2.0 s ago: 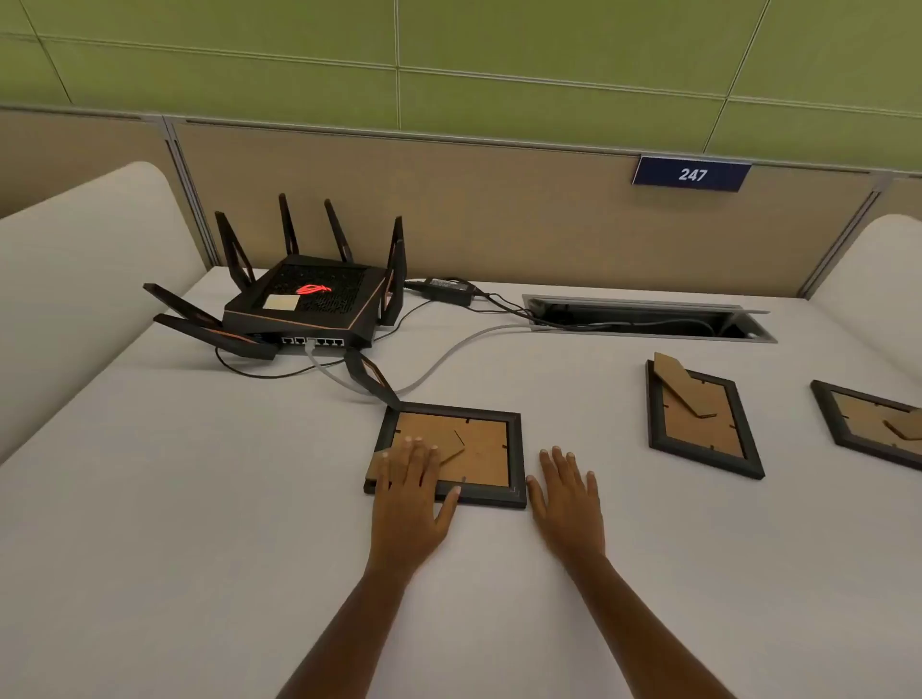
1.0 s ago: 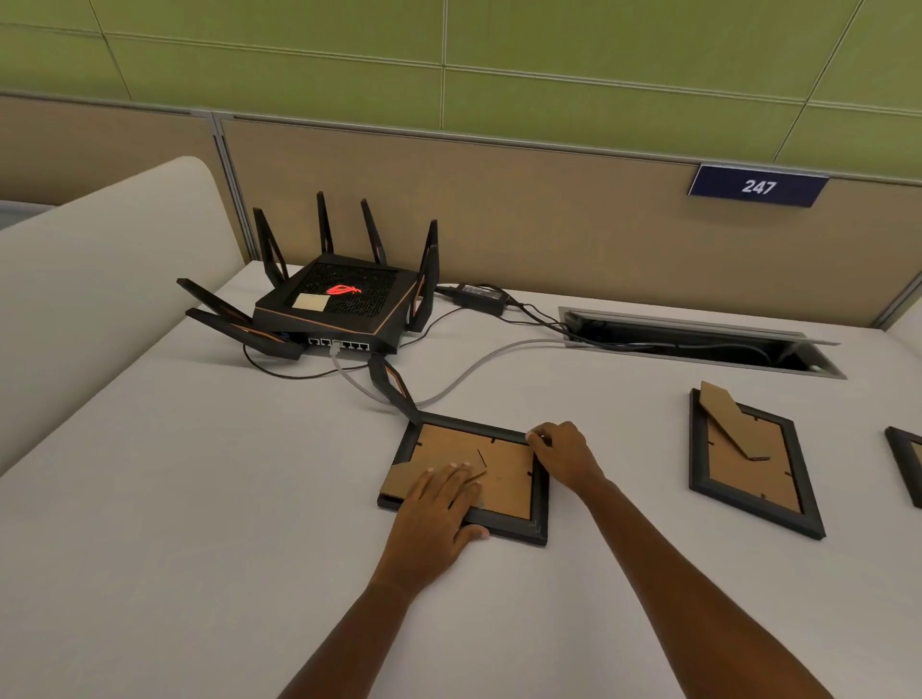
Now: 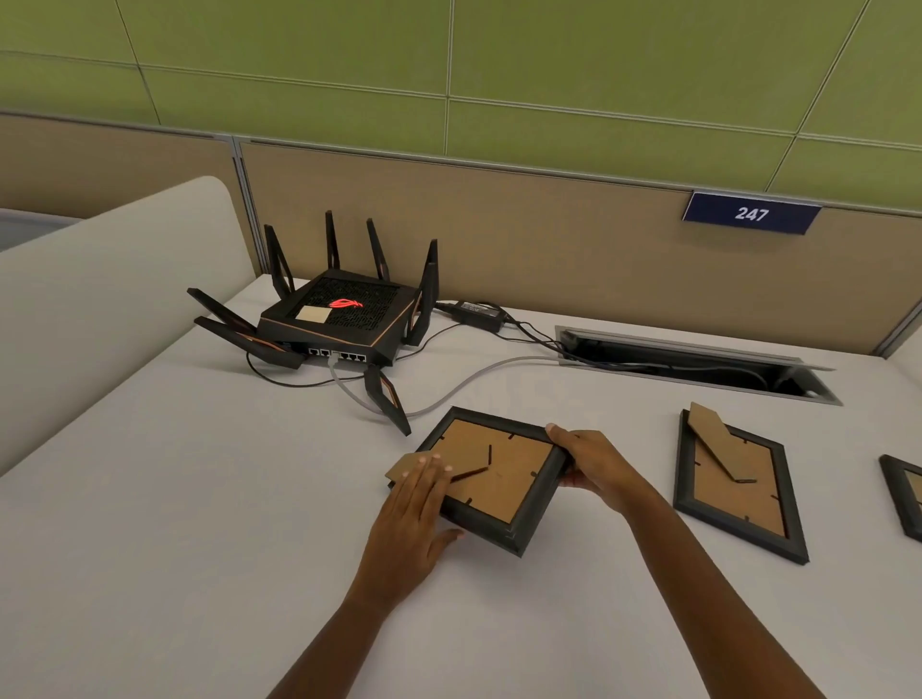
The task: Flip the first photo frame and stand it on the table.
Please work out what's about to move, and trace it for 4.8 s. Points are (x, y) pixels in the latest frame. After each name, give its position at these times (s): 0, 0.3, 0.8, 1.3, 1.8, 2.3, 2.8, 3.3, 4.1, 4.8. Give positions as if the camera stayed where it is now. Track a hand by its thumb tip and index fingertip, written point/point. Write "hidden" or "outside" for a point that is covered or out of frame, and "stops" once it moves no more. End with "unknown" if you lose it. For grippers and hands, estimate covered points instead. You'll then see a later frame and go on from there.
dark wooden photo frame with flower picture: (486, 474) (520, 470) (545, 407) (584, 417) (562, 429) (541, 453) (516, 438) (487, 444) stops
left hand: (471, 520)/(448, 480) (477, 530)/(476, 464) (476, 451)/(477, 439) (510, 419)/(531, 412) (449, 437)/(478, 443) (438, 427)/(481, 445) (412, 417)/(447, 420) (420, 475)/(421, 459) (425, 489)/(404, 444) (627, 566)/(624, 507)
right hand: (547, 425)/(541, 445) (581, 408)/(578, 425) (625, 351)/(603, 381) (674, 329)/(639, 336) (654, 351)/(627, 355) (626, 381)/(599, 385) (595, 385)/(576, 384) (553, 385)/(536, 386) (556, 429)/(558, 416) (719, 551)/(722, 533)

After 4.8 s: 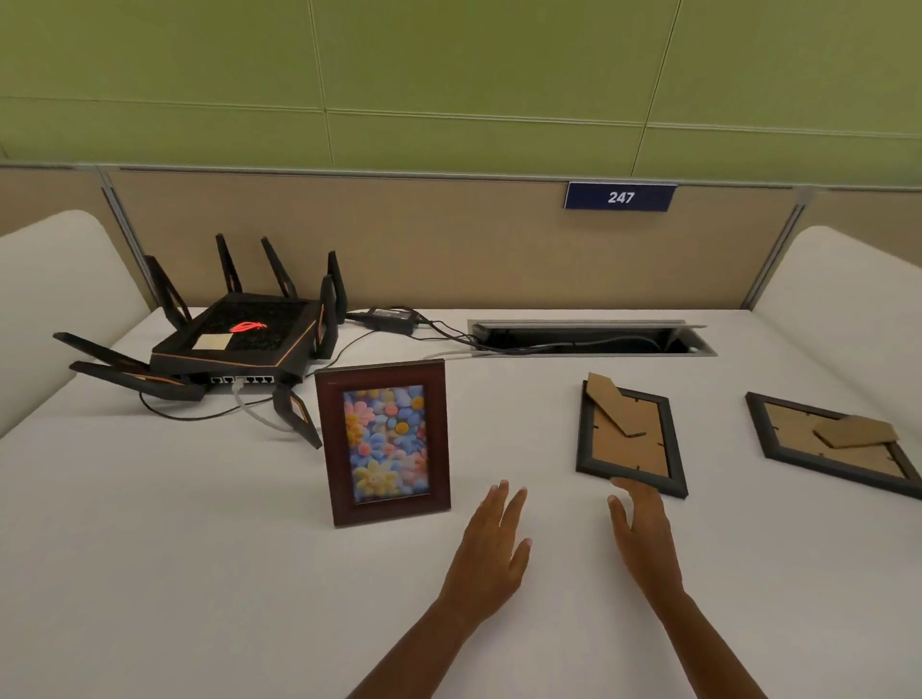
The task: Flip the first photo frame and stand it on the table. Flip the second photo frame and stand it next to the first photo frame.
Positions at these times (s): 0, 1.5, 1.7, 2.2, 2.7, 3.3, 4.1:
dark wooden photo frame with Happy Birthday picture: (630, 435) (646, 434) (652, 430) (664, 427) (657, 403) (624, 422) (557, 433)
left hand: (530, 531)/(523, 478) (591, 451)/(580, 444) (596, 442)/(588, 437) (608, 431)/(606, 434) (550, 399)/(567, 419) (540, 417)/(565, 441) (485, 404)/(515, 408)
right hand: (612, 501)/(615, 485) (689, 497)/(692, 467) (699, 481)/(700, 452) (700, 438)/(692, 416) (706, 400)/(700, 388) (672, 405)/(660, 404) (597, 413)/(588, 409)

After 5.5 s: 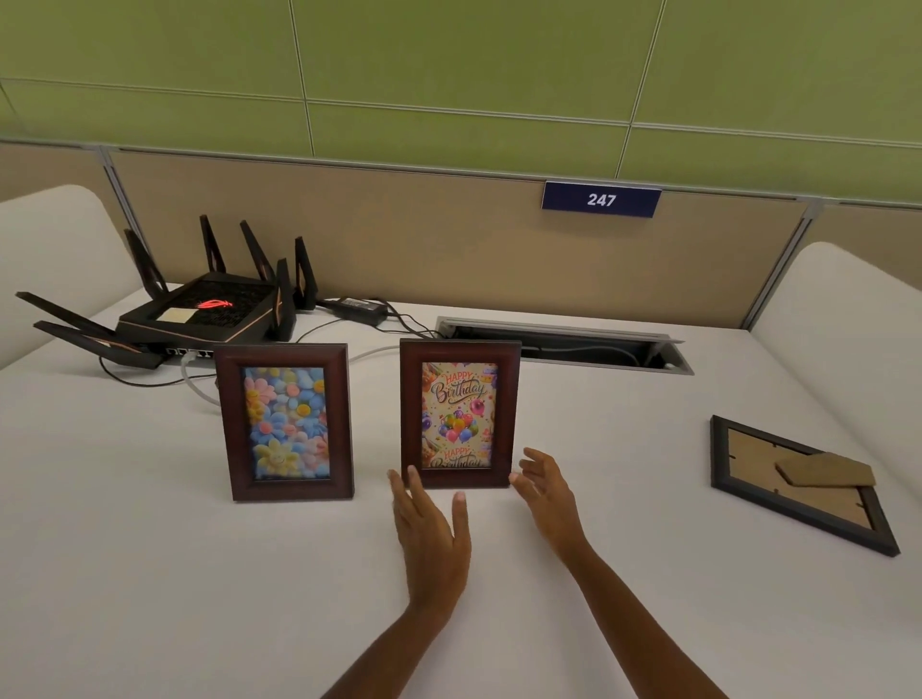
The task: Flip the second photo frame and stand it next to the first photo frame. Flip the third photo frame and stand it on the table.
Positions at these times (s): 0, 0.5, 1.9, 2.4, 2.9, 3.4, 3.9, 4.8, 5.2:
dark wooden photo frame with donut picture: (800, 481) (800, 481) (791, 474) (783, 476) (747, 432) (743, 429) (726, 409) (671, 428) (651, 439)
left hand: (464, 482)/(413, 461) (566, 518)/(548, 473) (710, 457)/(718, 464) (701, 463)/(709, 465) (706, 406)/(694, 411) (698, 356)/(706, 360) (618, 399)/(625, 399) (580, 390)/(631, 420) (575, 392)/(621, 412)
right hand: (511, 473)/(522, 450) (638, 509)/(623, 494) (872, 529)/(879, 526) (867, 524)/(860, 537) (799, 477)/(791, 477) (764, 467)/(764, 461) (758, 438)/(747, 432) (711, 449)/(693, 446) (688, 458)/(673, 443)

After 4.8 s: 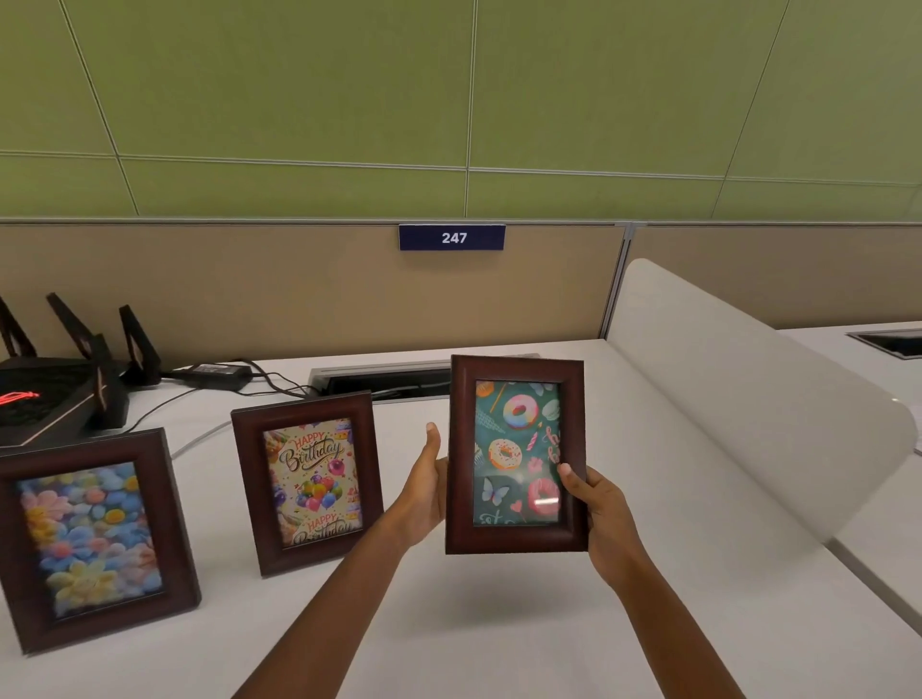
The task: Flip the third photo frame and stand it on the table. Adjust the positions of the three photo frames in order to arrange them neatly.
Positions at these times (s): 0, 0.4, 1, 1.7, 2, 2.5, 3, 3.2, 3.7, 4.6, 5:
dark wooden photo frame with flower picture: (89, 538) (89, 538) (89, 538) (89, 538) (89, 538) (89, 538) (89, 538) (89, 538) (89, 538) (98, 536) outside
dark wooden photo frame with donut picture: (517, 454) (507, 468) (496, 453) stops
left hand: (437, 430)/(489, 451) (435, 432)/(484, 443) (430, 424)/(471, 432) (430, 456)/(462, 460) (440, 488)/(438, 475) (465, 582)/(434, 537) (397, 671)/(396, 623) (293, 684)/(305, 624) (4, 633)/(12, 568) (14, 595)/(41, 574) outside
right hand: (559, 466)/(544, 465) (545, 477)/(532, 465) (529, 461)/(523, 448) (516, 486)/(531, 461) (533, 518)/(568, 483) (522, 564)/(540, 530) (401, 612)/(407, 568) (304, 642)/(320, 586) (153, 627)/(215, 566) (181, 583)/(197, 553) (69, 561)/(87, 532)

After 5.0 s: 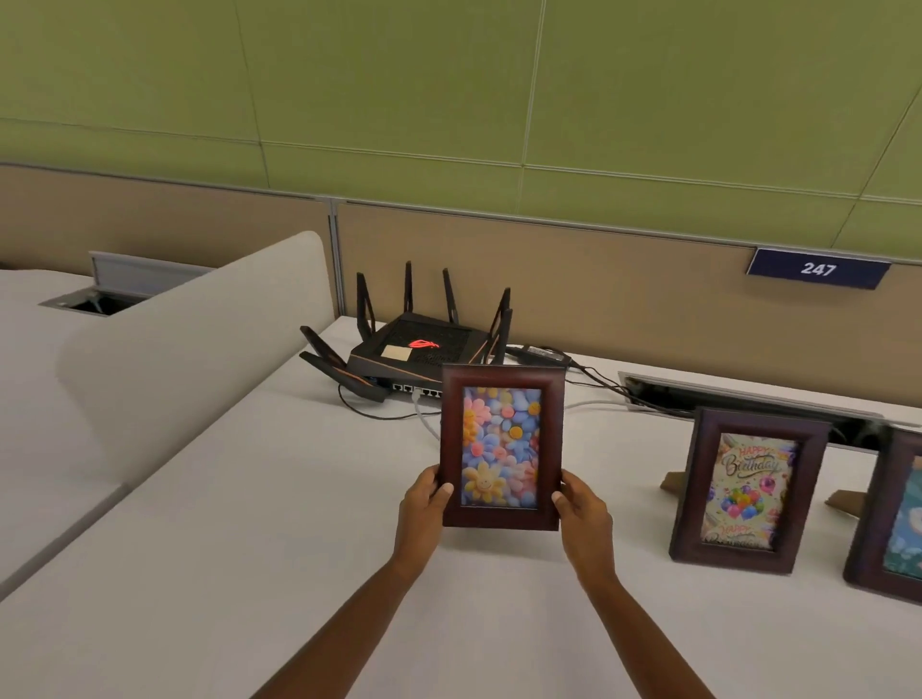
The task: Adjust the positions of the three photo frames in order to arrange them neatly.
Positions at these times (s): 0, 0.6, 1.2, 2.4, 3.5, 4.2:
dark wooden photo frame with flower picture: (500, 447) (449, 370) (363, 388) (300, 391) (308, 404) (308, 404)
left hand: (447, 479)/(451, 468) (401, 416)/(408, 398) (305, 420)/(314, 408) (251, 429)/(248, 422) (464, 502)/(450, 473) (675, 516)/(647, 489)
right hand: (562, 493)/(557, 473) (507, 395)/(505, 385) (378, 401)/(377, 387) (319, 402)/(321, 387) (508, 540)/(495, 516) (805, 575)/(797, 546)

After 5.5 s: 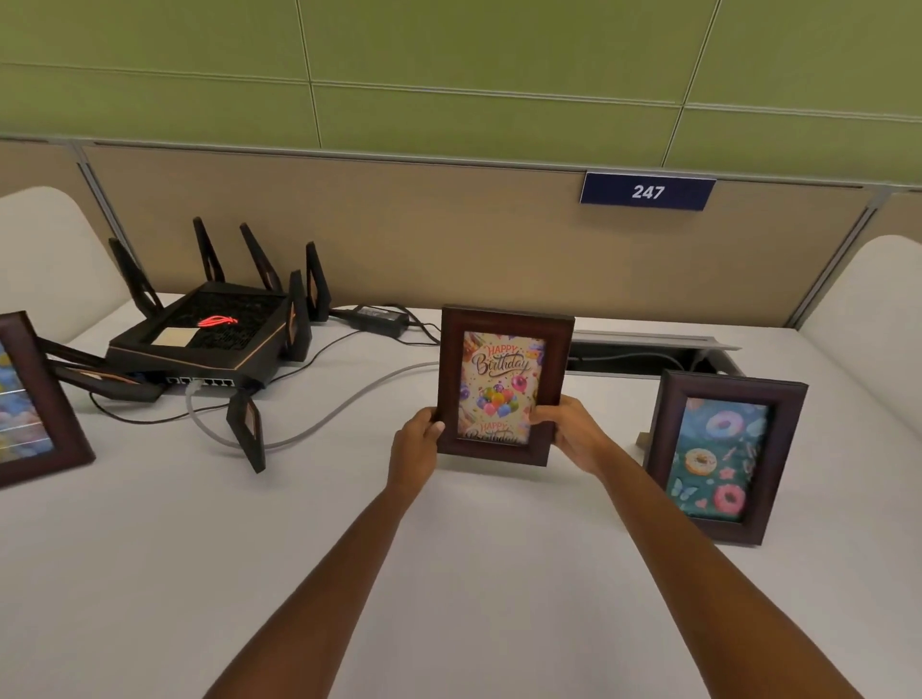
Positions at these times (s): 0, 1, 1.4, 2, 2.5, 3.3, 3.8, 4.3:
dark wooden photo frame with Happy Birthday picture: (500, 386) (486, 369) stops
dark wooden photo frame with donut picture: (719, 458) (719, 458) (719, 458) (719, 458) (719, 458) (685, 452) (680, 442) (766, 409)
left hand: (436, 419)/(437, 418) (443, 429)/(429, 409) (451, 479)/(432, 445) (500, 525)/(494, 493) (612, 510)/(597, 479) (654, 475)/(635, 455) (647, 471)/(636, 459) (721, 421)/(712, 414)
right hand: (520, 420)/(515, 396) (500, 415)/(511, 393) (516, 471)/(543, 436) (638, 586)/(612, 555) (787, 580)/(772, 546) (741, 475)/(731, 474) (742, 472)/(723, 455) (834, 431)/(809, 415)

